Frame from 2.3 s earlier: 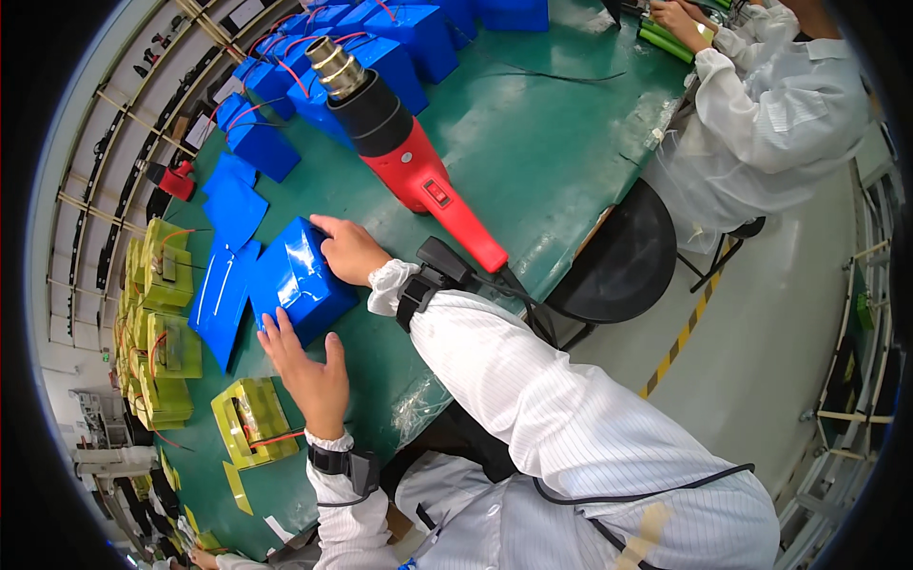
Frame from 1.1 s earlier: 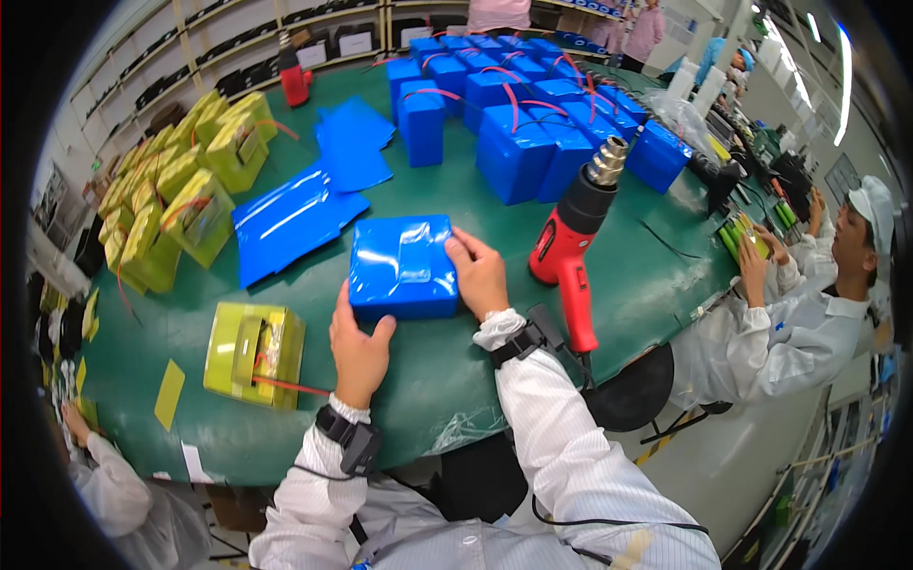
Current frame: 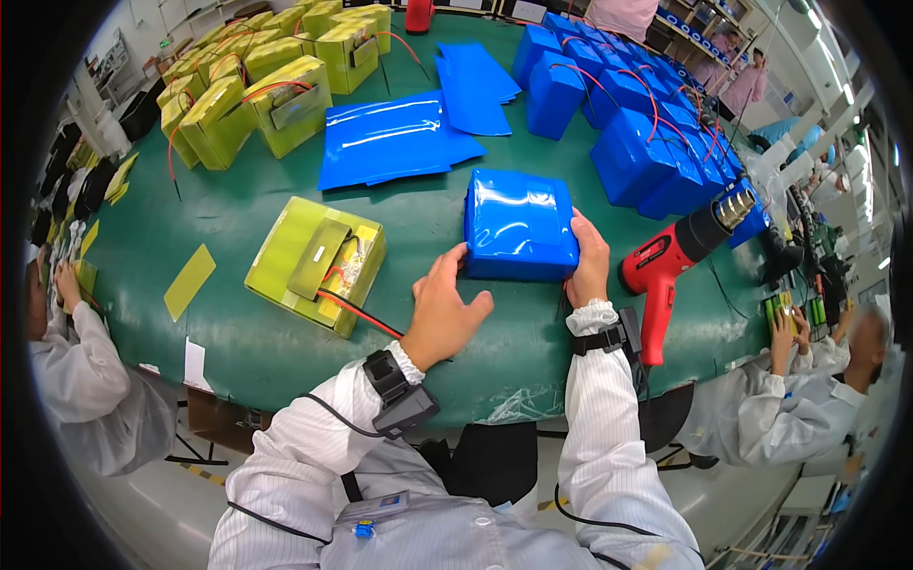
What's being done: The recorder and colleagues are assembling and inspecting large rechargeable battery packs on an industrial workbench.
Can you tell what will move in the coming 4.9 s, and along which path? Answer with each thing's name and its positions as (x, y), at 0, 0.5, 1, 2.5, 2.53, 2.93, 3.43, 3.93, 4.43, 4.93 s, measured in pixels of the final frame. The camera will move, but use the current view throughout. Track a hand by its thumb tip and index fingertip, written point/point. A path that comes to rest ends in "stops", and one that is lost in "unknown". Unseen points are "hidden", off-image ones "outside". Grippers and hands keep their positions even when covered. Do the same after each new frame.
blue shrink-wrapped battery pack: (519, 225) (521, 223) (524, 221) (544, 320) (543, 316) (536, 322) (541, 307) (537, 307) (506, 239) (514, 231)
left hand: (479, 293)/(465, 246) (478, 285)/(464, 237) (485, 297)/(478, 250) (531, 281)/(541, 245) (521, 275)/(532, 240) (515, 283)/(524, 247) (515, 264)/(528, 235) (478, 290)/(503, 273) (453, 243)/(462, 219) (477, 266)/(452, 211)
right hand: (579, 219)/(568, 207) (568, 219)/(555, 218) (564, 222)/(571, 194) (520, 373)/(601, 329) (510, 368)/(594, 327) (506, 372)/(582, 320) (513, 357)/(589, 304) (513, 368)/(578, 315) (517, 272)/(555, 231) (567, 224)/(548, 208)

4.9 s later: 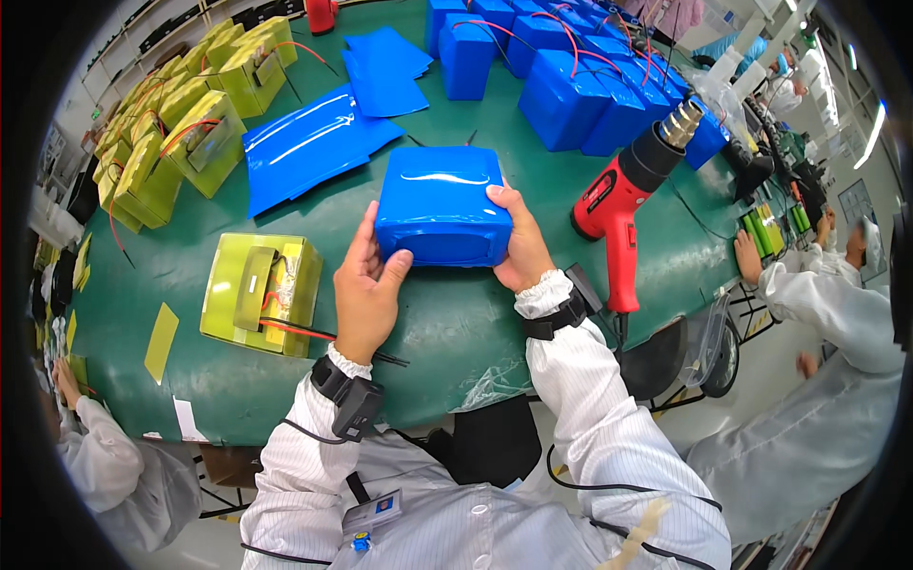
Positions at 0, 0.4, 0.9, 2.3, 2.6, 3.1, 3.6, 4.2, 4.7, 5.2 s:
blue shrink-wrapped battery pack: (442, 207) (431, 206) (408, 200) (399, 198) (395, 192) (390, 201) (392, 199) (396, 200) (404, 201) (407, 202)
left hand: (411, 254)/(374, 204) (376, 229)/(356, 195) (346, 228)/(332, 193) (331, 222)/(322, 191) (334, 219)/(325, 195) (320, 233)/(304, 205) (335, 237)/(328, 209) (343, 242)/(317, 206) (344, 251)/(322, 211) (354, 254)/(329, 210)
right hand: (496, 185)/(478, 173) (495, 186)/(451, 201) (422, 222)/(460, 171) (425, 230)/(426, 172) (418, 241)/(424, 169) (432, 244)/(439, 167) (426, 239)/(433, 166) (441, 240)/(436, 165) (452, 243)/(447, 170) (455, 243)/(451, 170)

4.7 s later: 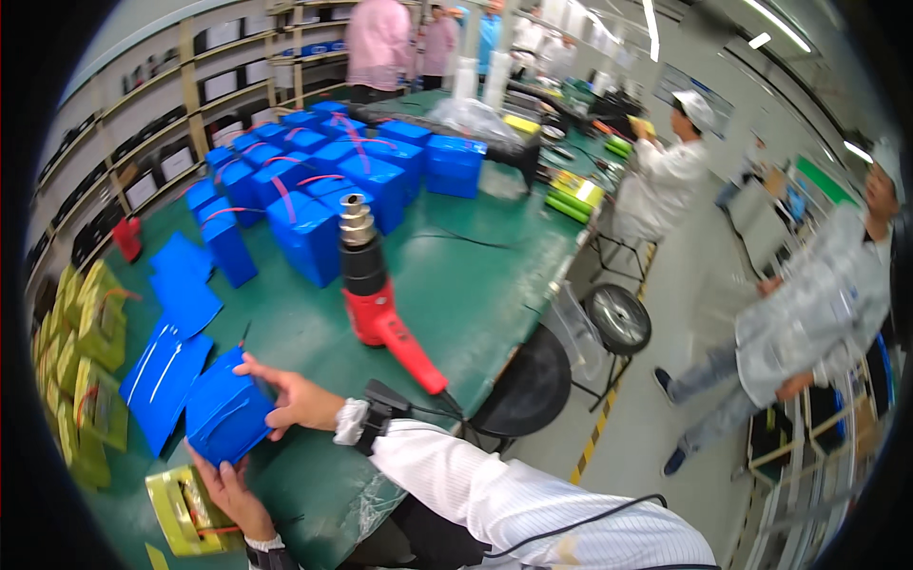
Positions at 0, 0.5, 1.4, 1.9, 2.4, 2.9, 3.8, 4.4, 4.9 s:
left hand: (218, 463)/(189, 440) (222, 463)/(191, 438) (220, 461)/(188, 439) (219, 462)/(190, 439) (221, 462)/(191, 439) (223, 461)/(193, 438) (226, 453)/(197, 433) (237, 456)/(206, 431) (244, 454)/(208, 431)

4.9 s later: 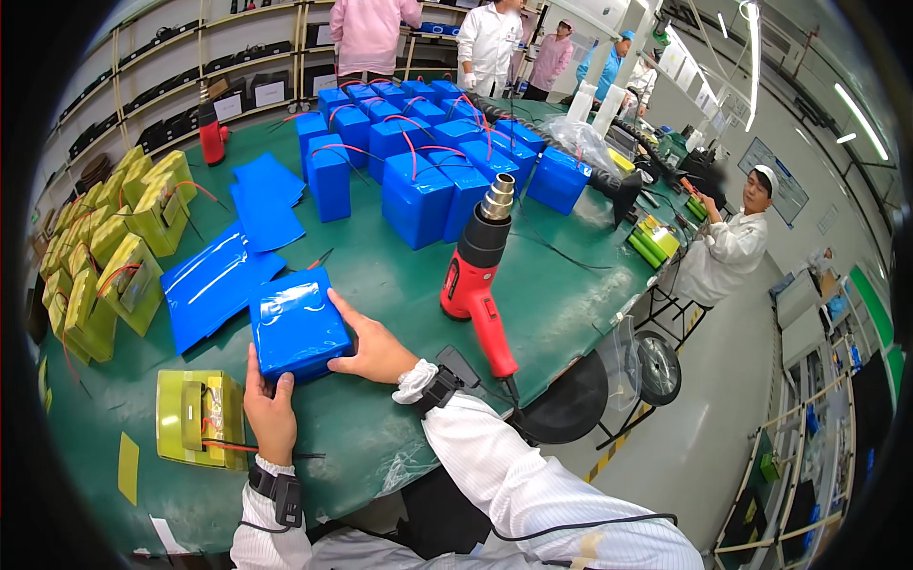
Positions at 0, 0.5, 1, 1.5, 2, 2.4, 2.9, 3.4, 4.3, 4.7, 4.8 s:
left hand: (286, 377)/(254, 343) (297, 369)/(258, 338) (307, 368)/(266, 330) (298, 371)/(265, 333) (295, 372)/(265, 332) (293, 375)/(273, 336) (300, 365)/(268, 324) (300, 367)/(270, 324) (298, 366)/(266, 326) (290, 371)/(262, 333) (285, 377)/(257, 338)
right hand: (333, 368)/(334, 286) (333, 359)/(339, 284) (325, 360)/(343, 288) (324, 363)/(335, 291) (333, 362)/(336, 289) (350, 354)/(336, 292) (375, 341)/(348, 282) (377, 339)/(349, 281) (359, 346)/(341, 286) (355, 350)/(334, 293) (350, 354)/(328, 294)

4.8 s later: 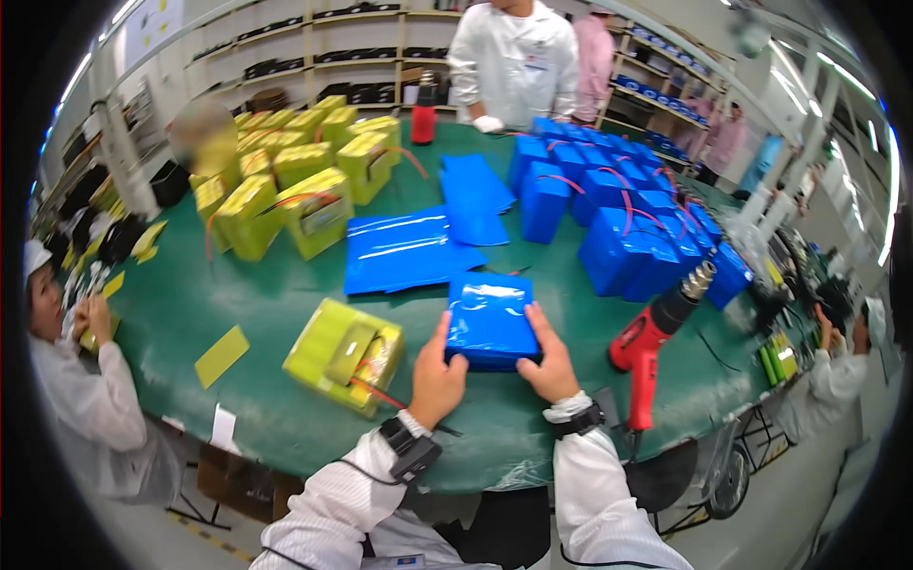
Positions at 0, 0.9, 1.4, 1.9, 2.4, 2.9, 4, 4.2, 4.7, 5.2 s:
blue shrink-wrapped battery pack: (491, 321) (486, 322) (494, 322) (496, 322) (500, 321) (500, 323) (507, 320) stops
left hand: (459, 357)/(449, 313) (59, 337)/(65, 337) (70, 409)/(77, 411) (75, 425)/(80, 424) (290, 346)/(302, 316) (485, 357)/(483, 313) (474, 355)/(485, 320) (477, 352)/(486, 316) (482, 352)/(489, 314) (478, 358)/(488, 314)
right hand: (527, 363)/(533, 306) (522, 357)/(528, 305) (528, 357)/(534, 304) (528, 359)/(535, 304) (532, 357)/(540, 303) (527, 365)/(538, 304) (536, 362)/(546, 305) (537, 359)/(548, 305) (548, 356)/(552, 305) (547, 358)/(551, 306)

